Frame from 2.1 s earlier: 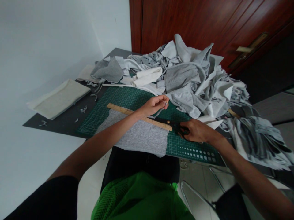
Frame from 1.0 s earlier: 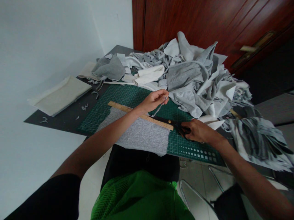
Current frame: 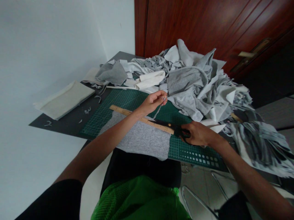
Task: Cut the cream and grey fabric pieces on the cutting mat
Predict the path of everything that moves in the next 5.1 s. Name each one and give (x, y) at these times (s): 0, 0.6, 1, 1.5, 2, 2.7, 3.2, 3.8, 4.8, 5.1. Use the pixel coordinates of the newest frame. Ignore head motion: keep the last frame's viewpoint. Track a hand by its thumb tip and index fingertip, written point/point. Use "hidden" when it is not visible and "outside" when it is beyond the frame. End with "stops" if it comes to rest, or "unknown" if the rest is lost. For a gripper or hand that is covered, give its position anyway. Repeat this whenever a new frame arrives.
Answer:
black tailor scissors: (172, 126) (168, 125) (167, 125) (167, 125) (167, 124) (164, 123) (164, 123) (164, 123) (162, 121) (159, 121)
thin grey fabric strip: (159, 109) (158, 109) (157, 108) (155, 107) (154, 104) (154, 106) (153, 105) (152, 105) (159, 99) (163, 100)
left hand: (167, 97)/(165, 99) (168, 97)/(166, 100) (166, 96)/(164, 98) (163, 92)/(162, 95) (160, 90)/(160, 93) (161, 90)/(160, 93) (160, 90)/(159, 92) (160, 88)/(159, 91) (177, 84)/(172, 90) (184, 87)/(180, 91)
right hand: (183, 137)/(186, 136) (179, 136)/(181, 136) (181, 135)/(181, 136) (183, 136)/(182, 136) (181, 135)/(181, 136) (175, 134)/(178, 135) (175, 134)/(178, 134) (178, 134)/(179, 134) (171, 131)/(176, 131) (168, 131)/(172, 130)

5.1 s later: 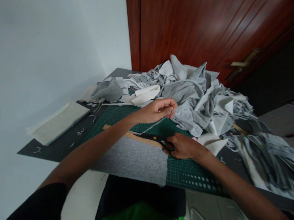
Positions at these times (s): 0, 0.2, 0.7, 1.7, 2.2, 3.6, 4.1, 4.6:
black tailor scissors: (157, 139) (155, 139) (154, 138) (158, 131) (161, 124) (162, 125) (163, 125) (167, 129)
wooden ruler: (133, 137) (133, 137) (133, 137) (136, 140) (133, 142) (132, 144) (148, 136) (157, 134)
thin grey fabric strip: (157, 123) (159, 123) (156, 121) (170, 104) hidden hidden hidden hidden
left hand: (177, 110)/(173, 113) (183, 110)/(179, 115) (183, 106)/(181, 112) (170, 95)/(170, 99) (156, 85)/(155, 92) (127, 99)/(132, 91) (148, 138)/(155, 134) (158, 133)/(165, 125)
right hand: (167, 151)/(171, 149) (165, 150)/(170, 148) (165, 149)/(169, 149) (166, 143)/(172, 141) (169, 137)/(176, 135) stops

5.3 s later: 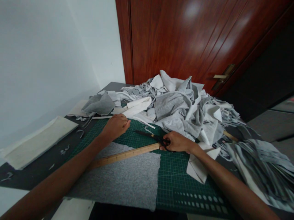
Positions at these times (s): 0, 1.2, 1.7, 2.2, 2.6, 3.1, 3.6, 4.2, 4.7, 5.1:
black tailor scissors: (154, 136) (156, 134) (158, 132) (158, 131) (165, 136) stops
wooden ruler: (125, 155) (144, 148) (128, 136) (135, 134) stops
large heather-grey fabric rectangle: (120, 175) (120, 175) (120, 175) (120, 175) (117, 173) (118, 170) (108, 157) (110, 158) stops
cream fabric rectangle: (40, 142) (40, 142) (40, 142) (40, 142) (40, 142) (40, 142) (40, 142) (47, 138) (53, 135) (33, 124)
left hand: (131, 122)/(127, 128) (140, 151)/(145, 148) (138, 141)/(145, 139) (110, 142)/(116, 137) (93, 148)/(95, 149) (87, 131)/(87, 129) (93, 123)/(96, 121) unknown
right hand: (162, 149)/(167, 147) (167, 144)/(167, 141) (170, 142)/(166, 136) (164, 138)/(161, 135) (150, 153)/(152, 154) (170, 148)/(170, 148) (144, 131)/(144, 132) (142, 137)/(136, 132) stops

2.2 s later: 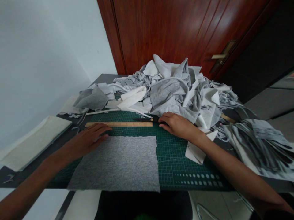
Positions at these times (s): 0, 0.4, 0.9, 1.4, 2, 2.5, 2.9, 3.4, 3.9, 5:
black tailor scissors: (154, 120) (161, 123) stops
large heather-grey fabric rectangle: (119, 162) (114, 165) (112, 165) (105, 151) (108, 151) stops
cream fabric rectangle: (38, 142) (38, 142) (38, 142) (38, 142) (43, 138) (47, 136) (18, 127) (69, 114) (63, 94) hidden
left hand: (106, 136)/(112, 131) (89, 144)/(91, 144) (77, 128)/(78, 126) (86, 119)/(88, 117) unknown
right hand: (160, 126)/(157, 124) (148, 143)/(150, 143) (166, 136)/(166, 136) (140, 122)/(140, 123) (139, 128)/(132, 123) (139, 127)/(132, 123) (139, 127)/(133, 123) (142, 119)/(137, 118) (134, 131)/(128, 124) (136, 128)/(130, 123)

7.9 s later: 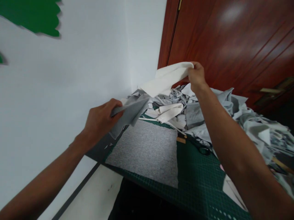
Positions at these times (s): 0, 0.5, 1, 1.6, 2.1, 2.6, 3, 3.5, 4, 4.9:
black tailor scissors: (198, 145) (198, 145) (198, 145) (207, 147) (220, 137) (194, 143) (186, 147) (186, 149) (189, 149) (186, 147)
cream fabric rectangle: (166, 79) (158, 100) stops
small folded grey fabric piece: (130, 114) (165, 140) (170, 148) (169, 148) (169, 146) (168, 146) (167, 147) (166, 150) stops
left hand: (121, 111)/(120, 108) (171, 162)/(177, 153) (158, 140)/(158, 136) (154, 138)/(151, 140) (160, 131)/(156, 135) (164, 132)/(163, 135) (163, 132)/(159, 138) (162, 132)/(162, 139) (163, 134)/(165, 139) (162, 133)/(164, 135)
right hand: (191, 63)/(186, 64) (201, 141)/(196, 138) (202, 145)/(196, 141) (216, 154)/(209, 149) (231, 154)/(229, 158) (198, 160)/(200, 156) (195, 163)/(194, 157) (199, 164)/(194, 156) (201, 165)/(195, 154) (198, 162)/(193, 154)

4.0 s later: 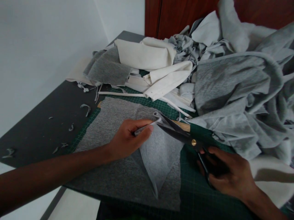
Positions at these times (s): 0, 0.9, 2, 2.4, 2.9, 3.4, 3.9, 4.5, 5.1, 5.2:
black tailor scissors: (194, 144) (189, 143) (187, 143) (187, 143) (187, 143) (186, 144) (185, 144) (190, 145) (186, 146) (186, 146)
left hand: (151, 128)/(155, 134) (150, 125)/(154, 128) (150, 124)/(155, 128) (150, 125)/(153, 128) (150, 126)/(154, 129) (150, 126)/(147, 136) (151, 126)/(148, 136) (151, 125)/(148, 134) (151, 127)/(148, 137) (151, 128)/(148, 137)
right hand: (209, 167)/(203, 154) (209, 168)/(202, 156) (208, 165)/(203, 156) (208, 166)/(202, 156) (207, 166)/(204, 158) (206, 170)/(204, 160) (205, 170)/(202, 161) stops

